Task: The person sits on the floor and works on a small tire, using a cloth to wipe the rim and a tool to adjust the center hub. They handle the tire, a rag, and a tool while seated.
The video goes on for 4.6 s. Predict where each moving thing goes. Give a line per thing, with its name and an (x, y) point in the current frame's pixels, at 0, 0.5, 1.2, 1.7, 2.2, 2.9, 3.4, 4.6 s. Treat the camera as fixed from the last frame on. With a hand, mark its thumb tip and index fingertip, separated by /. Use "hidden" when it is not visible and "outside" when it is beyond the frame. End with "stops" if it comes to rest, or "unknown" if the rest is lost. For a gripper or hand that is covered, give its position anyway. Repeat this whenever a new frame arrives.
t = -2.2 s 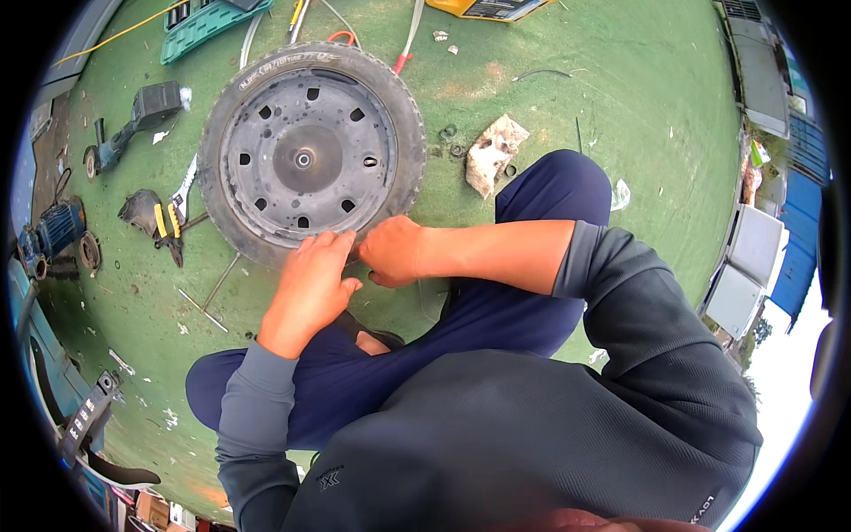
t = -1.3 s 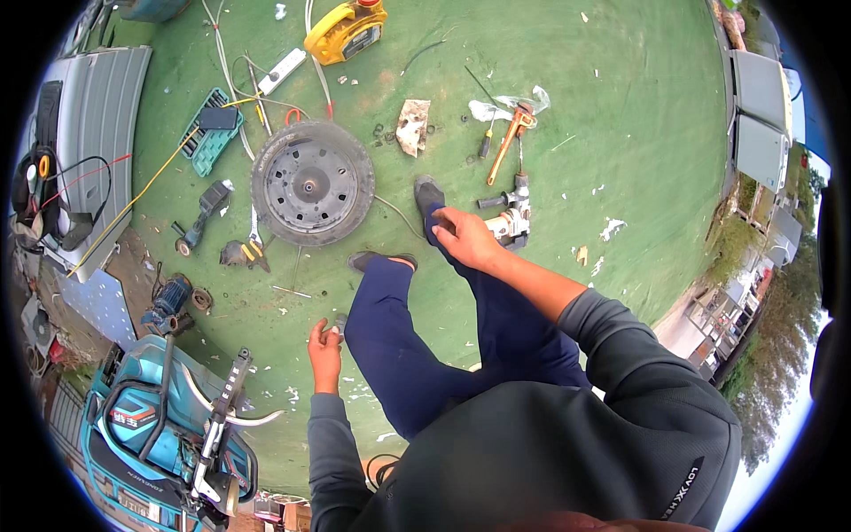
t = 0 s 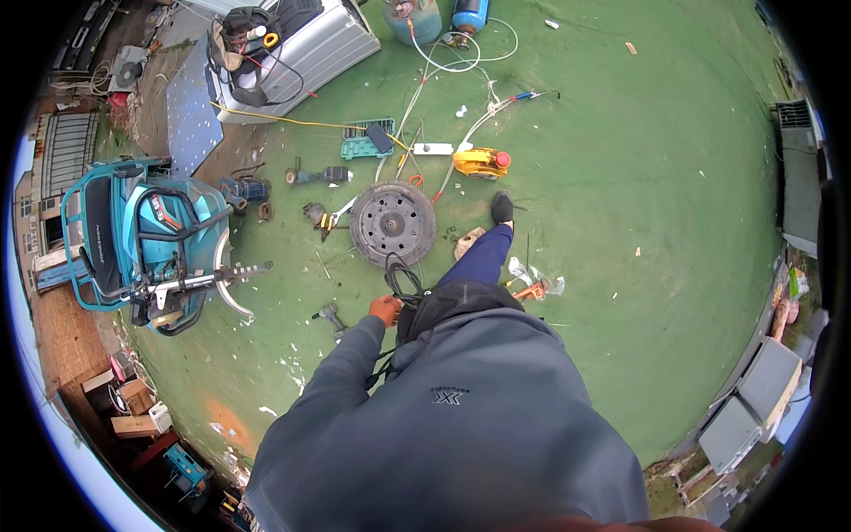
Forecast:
left hand: (399, 300)/(400, 301) (451, 316)/(451, 315) (602, 331)/(602, 327) (624, 316)/(624, 313) (583, 316)/(581, 317) (605, 299)/(603, 294) (605, 298)/(605, 293) (576, 342)/(577, 336)
right hand: (564, 353)/(564, 352) (646, 216)/(644, 219) (582, 132)/(583, 132) (552, 144)/(554, 143) (535, 162)/(534, 159) (475, 180)/(474, 175) (484, 166)/(484, 159) (525, 171)/(531, 169)

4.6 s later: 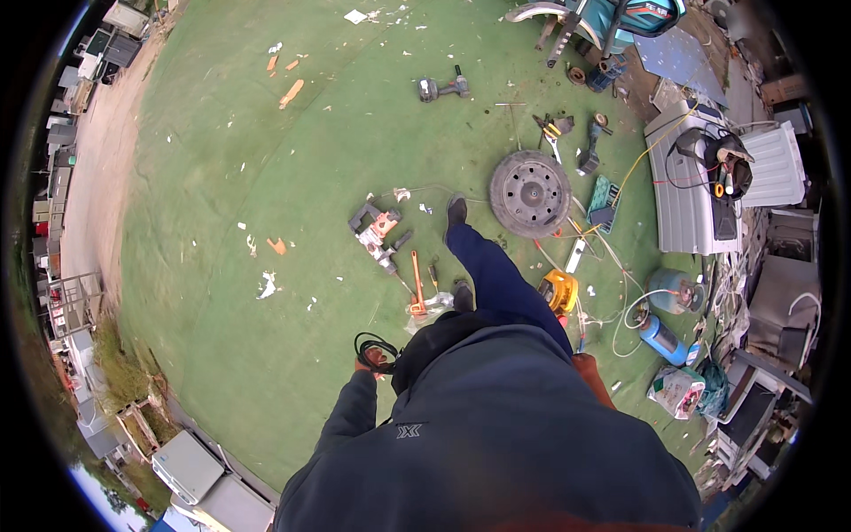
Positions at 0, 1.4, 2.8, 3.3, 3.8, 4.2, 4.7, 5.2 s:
left hand: (379, 351)/(382, 352) (239, 55)/(240, 59) outside outside outside outside outside outside
right hand: (570, 356)/(568, 359) (422, 24)/(422, 27) outside outside outside outside outside outside

